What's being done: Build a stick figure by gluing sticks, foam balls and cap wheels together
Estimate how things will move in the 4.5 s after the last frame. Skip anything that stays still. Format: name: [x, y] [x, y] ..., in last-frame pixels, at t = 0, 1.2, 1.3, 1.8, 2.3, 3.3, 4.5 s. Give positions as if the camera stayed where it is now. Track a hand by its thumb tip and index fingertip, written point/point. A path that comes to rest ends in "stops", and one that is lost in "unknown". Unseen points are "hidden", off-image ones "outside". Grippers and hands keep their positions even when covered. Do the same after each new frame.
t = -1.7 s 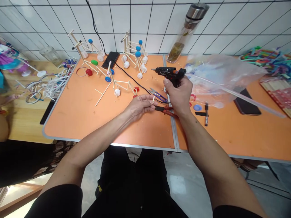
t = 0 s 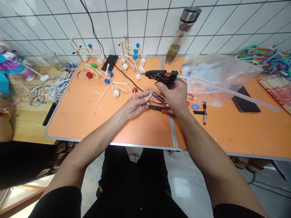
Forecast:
black hot glue gun: [161, 76] [151, 88] [151, 88] [150, 90] [148, 93] [155, 83] [152, 85]
short wooden stick: [149, 97] [147, 98] [147, 98] hidden hidden [143, 100] [146, 100]
left hand: [151, 99]/[153, 93] [151, 96]/[150, 94] [151, 95]/[150, 95] [149, 95]/[147, 98] [147, 99]/[144, 101] [142, 102]/[141, 105] [146, 101]/[144, 104]
right hand: [155, 81]/[157, 82] [146, 96]/[148, 86] [146, 95]/[147, 86] [147, 96]/[146, 87] [147, 97]/[143, 90] [150, 91]/[150, 86] [145, 95]/[149, 92]

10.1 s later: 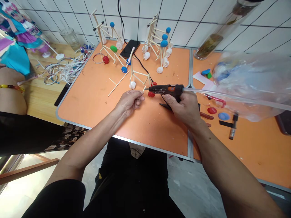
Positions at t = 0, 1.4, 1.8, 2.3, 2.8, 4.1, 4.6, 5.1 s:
black hot glue gun: [166, 90] [165, 90] [168, 87] [177, 81] stops
left hand: [144, 93]/[141, 95] [142, 93]/[141, 95] [139, 93]/[138, 94] [139, 92]/[140, 90] [141, 90]/[142, 88] [141, 87]/[142, 86] stops
right hand: [163, 95]/[161, 96] [163, 96]/[162, 98] [167, 93]/[164, 92] [173, 85]/[169, 85] [172, 84]/[170, 87] [173, 84]/[170, 84] stops

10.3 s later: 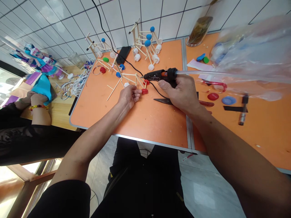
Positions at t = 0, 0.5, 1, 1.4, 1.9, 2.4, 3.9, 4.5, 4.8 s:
left hand: [135, 87]/[136, 86] [136, 87]/[136, 87] [136, 87]/[137, 86] [136, 87]/[136, 86] [135, 92]/[135, 92] [134, 98]/[135, 94] [133, 99]/[131, 95] [132, 97]/[127, 91] [132, 97]/[128, 90]

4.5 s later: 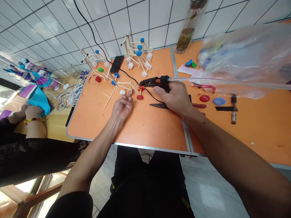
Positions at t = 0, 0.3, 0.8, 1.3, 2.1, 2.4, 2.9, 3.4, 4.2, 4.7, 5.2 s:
black hot glue gun: [155, 82] [155, 83] [155, 82] [154, 83] [155, 82] [155, 83] [155, 83] [154, 82] [155, 81] [160, 76] [161, 74]
left hand: [129, 104]/[124, 99] [129, 104]/[124, 98] [129, 104]/[124, 97] [128, 104]/[124, 98] [128, 104]/[124, 97] [128, 104]/[124, 97] [128, 104]/[124, 97] [128, 104]/[124, 97] [128, 111]/[127, 107] [130, 118]/[131, 122] [129, 115]/[128, 120]
right hand: [152, 87]/[153, 90] [152, 87]/[153, 89] [152, 87]/[152, 88] [152, 87]/[153, 89] [153, 88]/[152, 88] [153, 88]/[152, 89] [151, 87]/[152, 88] [151, 87]/[152, 89] [153, 87]/[153, 87] [155, 82]/[157, 81] [157, 79]/[158, 77]

